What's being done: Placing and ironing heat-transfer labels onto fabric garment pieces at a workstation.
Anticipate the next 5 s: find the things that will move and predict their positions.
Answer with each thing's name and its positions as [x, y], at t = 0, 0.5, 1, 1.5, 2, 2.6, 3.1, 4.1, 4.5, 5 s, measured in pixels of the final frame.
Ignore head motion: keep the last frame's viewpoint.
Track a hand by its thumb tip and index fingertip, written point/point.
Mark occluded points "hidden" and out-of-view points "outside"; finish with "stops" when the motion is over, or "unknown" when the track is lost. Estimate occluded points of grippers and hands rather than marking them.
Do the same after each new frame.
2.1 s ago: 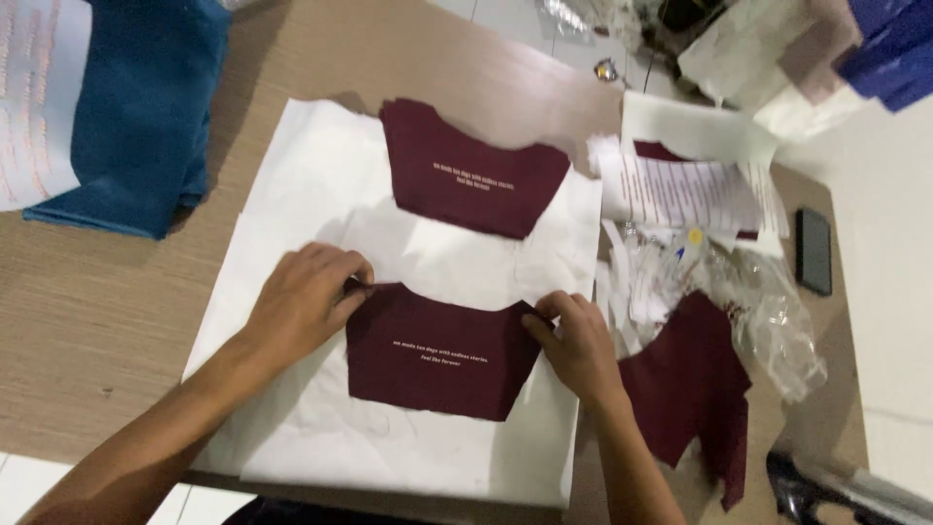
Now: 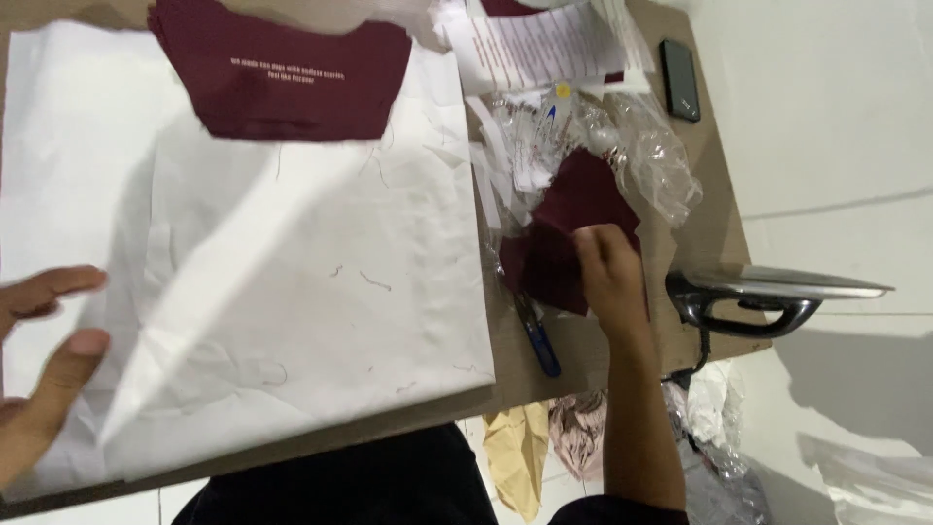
plain maroon fabric piece: [561, 251] [345, 332] [338, 349] [318, 321] [321, 312] stops
left hand: [108, 330]/[99, 273] [99, 273]/[92, 238] [313, 429]/[288, 360] [288, 399]/[257, 330] [288, 391]/[246, 322] [267, 396]/[228, 311] [254, 404]/[207, 323] [207, 383]/[172, 328] [187, 386]/[167, 334] [196, 382]/[170, 330]
right hand: [585, 235]/[574, 245] [439, 261]/[430, 275] [396, 352]/[391, 315] [394, 337]/[394, 299] [395, 329]/[396, 293] [474, 266]/[479, 244] [530, 184]/[536, 183] [563, 179]/[567, 172] [572, 179]/[566, 173] [567, 172]/[561, 187]

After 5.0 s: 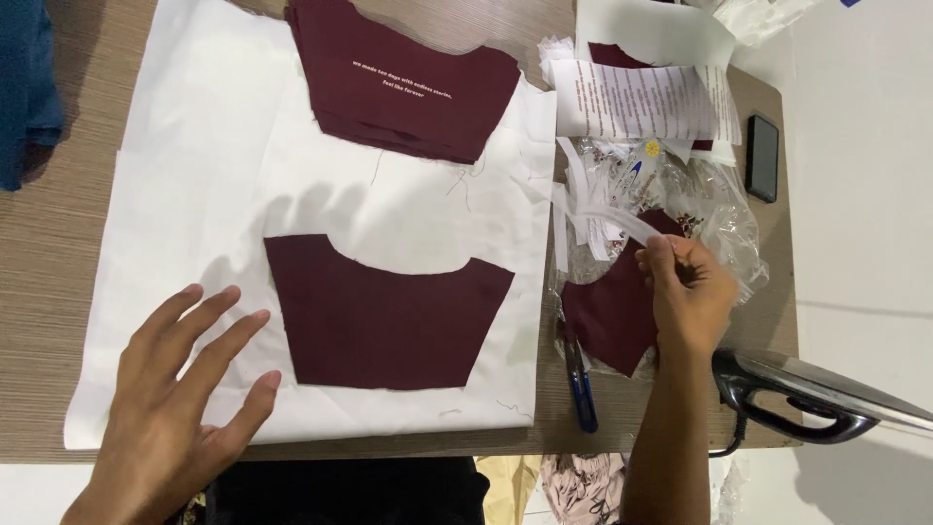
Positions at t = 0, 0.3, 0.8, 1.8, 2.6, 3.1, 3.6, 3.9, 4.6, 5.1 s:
translucent heat-transfer label strip: [620, 219] [559, 230] [370, 371] [391, 372] [387, 377] [377, 313] [374, 317] [379, 315] stops
left hand: [272, 372]/[262, 318] [351, 400]/[347, 341] [395, 368]/[416, 348] [352, 412]/[368, 366] [353, 399]/[352, 384] [299, 345]/[271, 308] [372, 382]/[340, 321] [370, 383]/[342, 320] [378, 386]/[348, 318] [379, 383]/[350, 317]
right hand: [658, 234]/[645, 246] [600, 259]/[600, 254] [426, 413]/[434, 360] [425, 393]/[419, 382] [425, 381]/[427, 387] [411, 328]/[409, 325] [409, 330]/[407, 328] [433, 327]/[437, 318] [420, 351]/[438, 323] [419, 359]/[434, 329]

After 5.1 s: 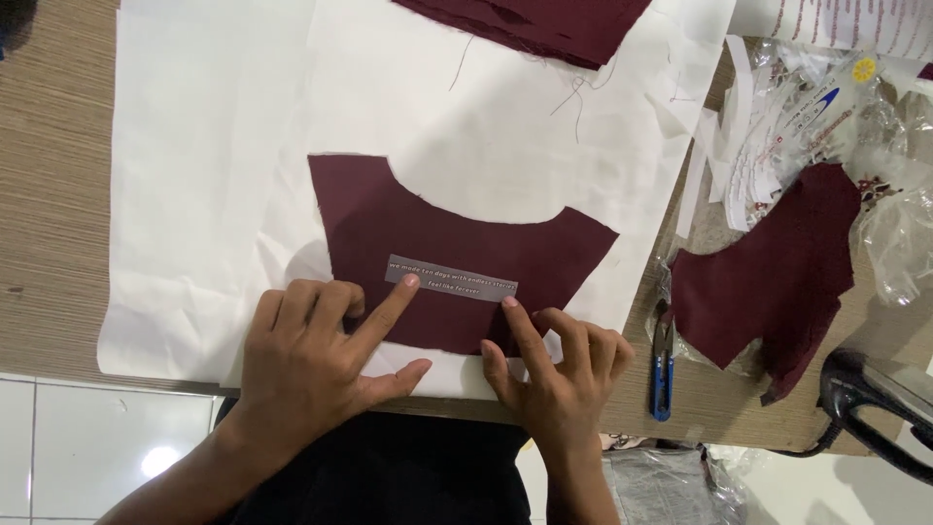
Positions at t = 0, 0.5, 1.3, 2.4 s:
right hand: [486, 336]/[508, 303] [490, 336]/[508, 306] [494, 333]/[509, 306] [496, 307]/[512, 301]

